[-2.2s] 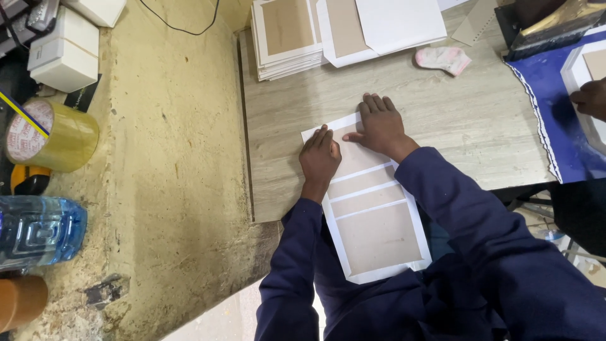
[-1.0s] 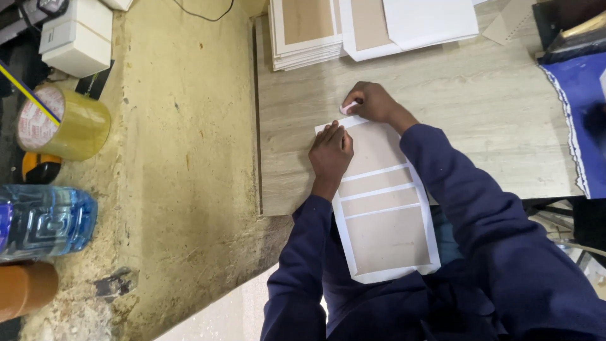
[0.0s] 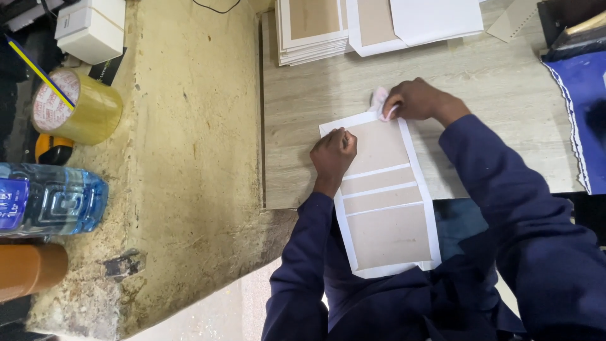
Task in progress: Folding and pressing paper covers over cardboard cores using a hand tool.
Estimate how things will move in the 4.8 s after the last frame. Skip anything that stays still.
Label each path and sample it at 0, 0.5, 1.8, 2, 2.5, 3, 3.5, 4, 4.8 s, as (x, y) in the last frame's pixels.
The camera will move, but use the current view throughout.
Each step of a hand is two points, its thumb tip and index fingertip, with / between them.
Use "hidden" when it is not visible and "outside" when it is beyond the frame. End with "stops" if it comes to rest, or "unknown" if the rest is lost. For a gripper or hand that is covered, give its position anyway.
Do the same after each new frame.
small pink and white cloth: (383, 104) (461, 43) stops
left hand: (343, 132)/(344, 141) (329, 125)/(336, 133) (311, 124)/(314, 117) (315, 120)/(321, 123) (322, 113)/(324, 108) (323, 114)/(325, 110) (321, 118)/(322, 112) (320, 115)/(323, 119) (327, 121)/(329, 119)
right hand: (392, 116)/(386, 117) (371, 196)/(355, 195) (406, 119)/(403, 113) (403, 98)/(399, 95) (407, 96)/(406, 93) (411, 97)/(407, 101) (408, 99)/(405, 104) (409, 98)/(406, 100) (394, 109)/(395, 106)

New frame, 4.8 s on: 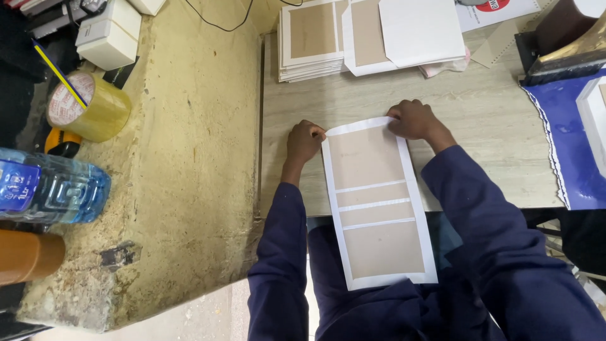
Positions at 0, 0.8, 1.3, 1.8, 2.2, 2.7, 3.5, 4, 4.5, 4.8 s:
small pink and white cloth: (446, 66) (446, 66) (446, 66) (446, 66) (430, 72) (351, 116) (371, 117) (334, 125) (418, 120) (424, 110)
left hand: (323, 135)/(325, 133) (337, 153)/(333, 134) (338, 153)/(342, 143) (353, 151)/(361, 135) (352, 149)/(362, 140) (347, 143)/(345, 131) (348, 151)/(347, 144) (360, 157)/(358, 161) (363, 163)/(357, 166) (324, 211)/(324, 233)
right hand: (386, 126)/(387, 123) (345, 151)/(345, 147) (344, 150)/(365, 130) (370, 146)/(371, 142) (420, 103)/(410, 85) (357, 137)/(357, 131) (362, 133)/(369, 131) (328, 142)/(335, 138) (413, 124)/(416, 122) (410, 125)/(420, 121)

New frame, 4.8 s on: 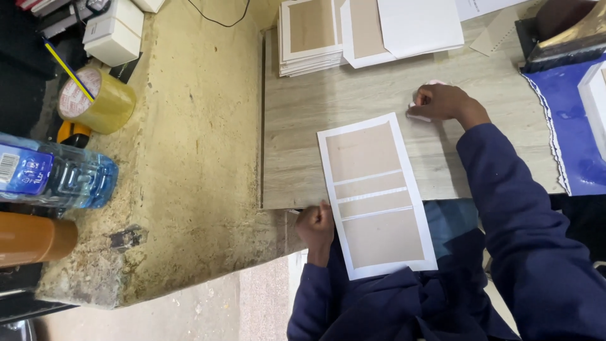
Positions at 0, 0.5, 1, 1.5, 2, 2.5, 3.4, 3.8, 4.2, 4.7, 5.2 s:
white paper-wrapped cardboard cover: (374, 194) (375, 200) (287, 104) (360, 142) (360, 138) (357, 137) (357, 136) (358, 137) (357, 135) (360, 138) (357, 141)
small pink and white cloth: (422, 100) (424, 101) (425, 102) (440, 104) (376, 147) (359, 94) (419, 90) (389, 80) (450, 116) (354, 137) (424, 101)
left hand: (323, 202)/(324, 223) (340, 187)/(338, 205) (293, 141)/(288, 138) (343, 173)/(326, 150) (337, 152)/(317, 134) (337, 152)/(317, 134) (335, 149)/(320, 134) (335, 150)/(320, 134) (335, 149)/(320, 132) (325, 154)/(314, 137) (325, 157)/(304, 138)
right hand: (408, 116)/(419, 111) (414, 129)/(421, 122) (418, 121)/(426, 119) (431, 116)/(440, 118) (379, 171)/(376, 165) (363, 109)/(361, 107) (398, 101)/(405, 98) (376, 92)/(380, 88) (425, 125)/(436, 121) (352, 150)/(351, 145) (426, 106)/(424, 107)

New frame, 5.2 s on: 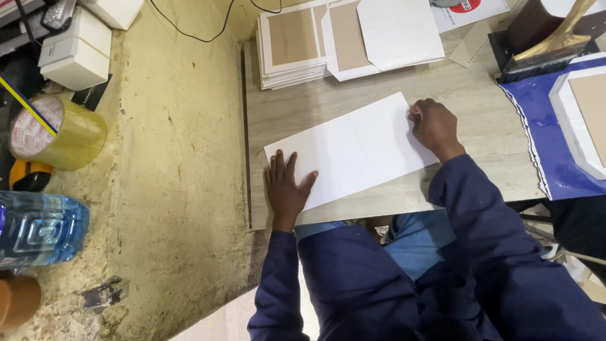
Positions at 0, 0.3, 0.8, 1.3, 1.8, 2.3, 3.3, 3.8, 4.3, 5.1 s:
small pink and white cloth: (415, 113) (425, 149) (399, 97) (375, 170) (368, 169) (361, 168) (351, 175) (347, 174) (344, 174) (332, 175)
left hand: (318, 173)/(294, 153) (318, 173)/(295, 154) (309, 170)/(292, 156) (308, 169)/(292, 156) (308, 168)/(292, 155) (310, 169)/(293, 155) (312, 170)/(294, 156) (301, 169)/(293, 155) stops
right hand: (416, 117)/(413, 118) (428, 149)/(423, 151) (400, 102)/(398, 101) (376, 181)/(374, 181) (354, 124)/(350, 119) (360, 181)/(356, 182) (356, 191)/(350, 193) (318, 126)/(316, 123) (347, 190)/(335, 186) (335, 188)/(327, 186)

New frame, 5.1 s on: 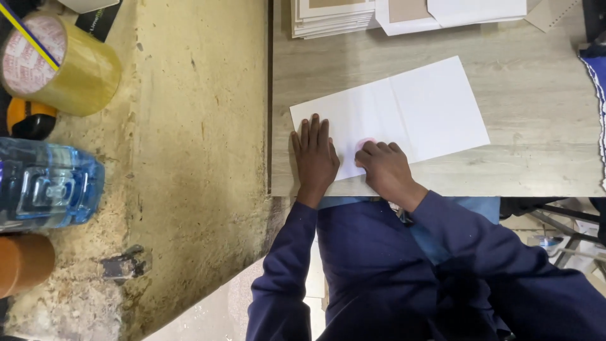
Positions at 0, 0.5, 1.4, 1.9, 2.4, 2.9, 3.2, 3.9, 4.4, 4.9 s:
small pink and white cloth: (365, 146) (368, 134) (341, 120) (429, 141) (415, 141) (400, 142) (396, 110) (402, 141) (364, 76) (369, 136)
left hand: (330, 139)/(326, 120) (326, 140)/(325, 120) (328, 138)/(321, 121) (346, 140)/(327, 121) (351, 141)/(329, 120) (347, 139)/(329, 120) (347, 138)/(329, 119) (346, 139)/(329, 120) (340, 138)/(329, 119) (334, 136)/(327, 118)
right hand: (367, 161)/(358, 158) (360, 144)/(366, 145) (334, 133)/(335, 124) (416, 155)/(419, 154) (395, 86)/(395, 82) (397, 160)/(390, 154) (391, 125)/(386, 124) (399, 160)/(387, 156) (356, 96)/(350, 96) (367, 155)/(355, 152)

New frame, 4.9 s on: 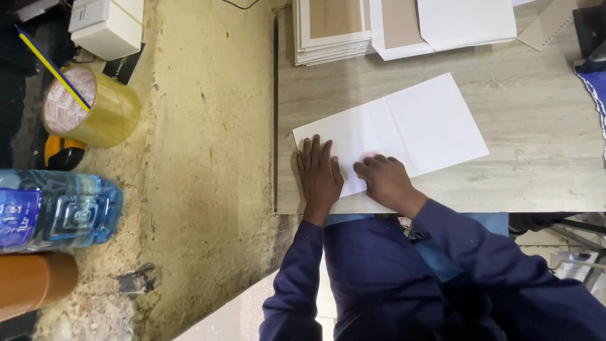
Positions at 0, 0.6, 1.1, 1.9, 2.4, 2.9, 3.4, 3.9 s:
small pink and white cloth: (369, 157) (454, 101) (338, 187) hidden hidden (465, 156) (385, 167) (318, 177)
left hand: (336, 159)/(328, 142) (326, 162)/(318, 143) (318, 156)/(319, 145) (324, 156)/(310, 136) (324, 156)/(310, 137) (322, 154)/(310, 139) (311, 154)/(304, 141) (297, 154)/(295, 144)
right hand: (368, 176)/(357, 173) (455, 104)/(464, 101) (334, 196)/(332, 194) (474, 124)/(483, 128) (447, 80)/(455, 76) (441, 166)/(445, 161) (328, 173)/(329, 166) (310, 187)/(314, 183)

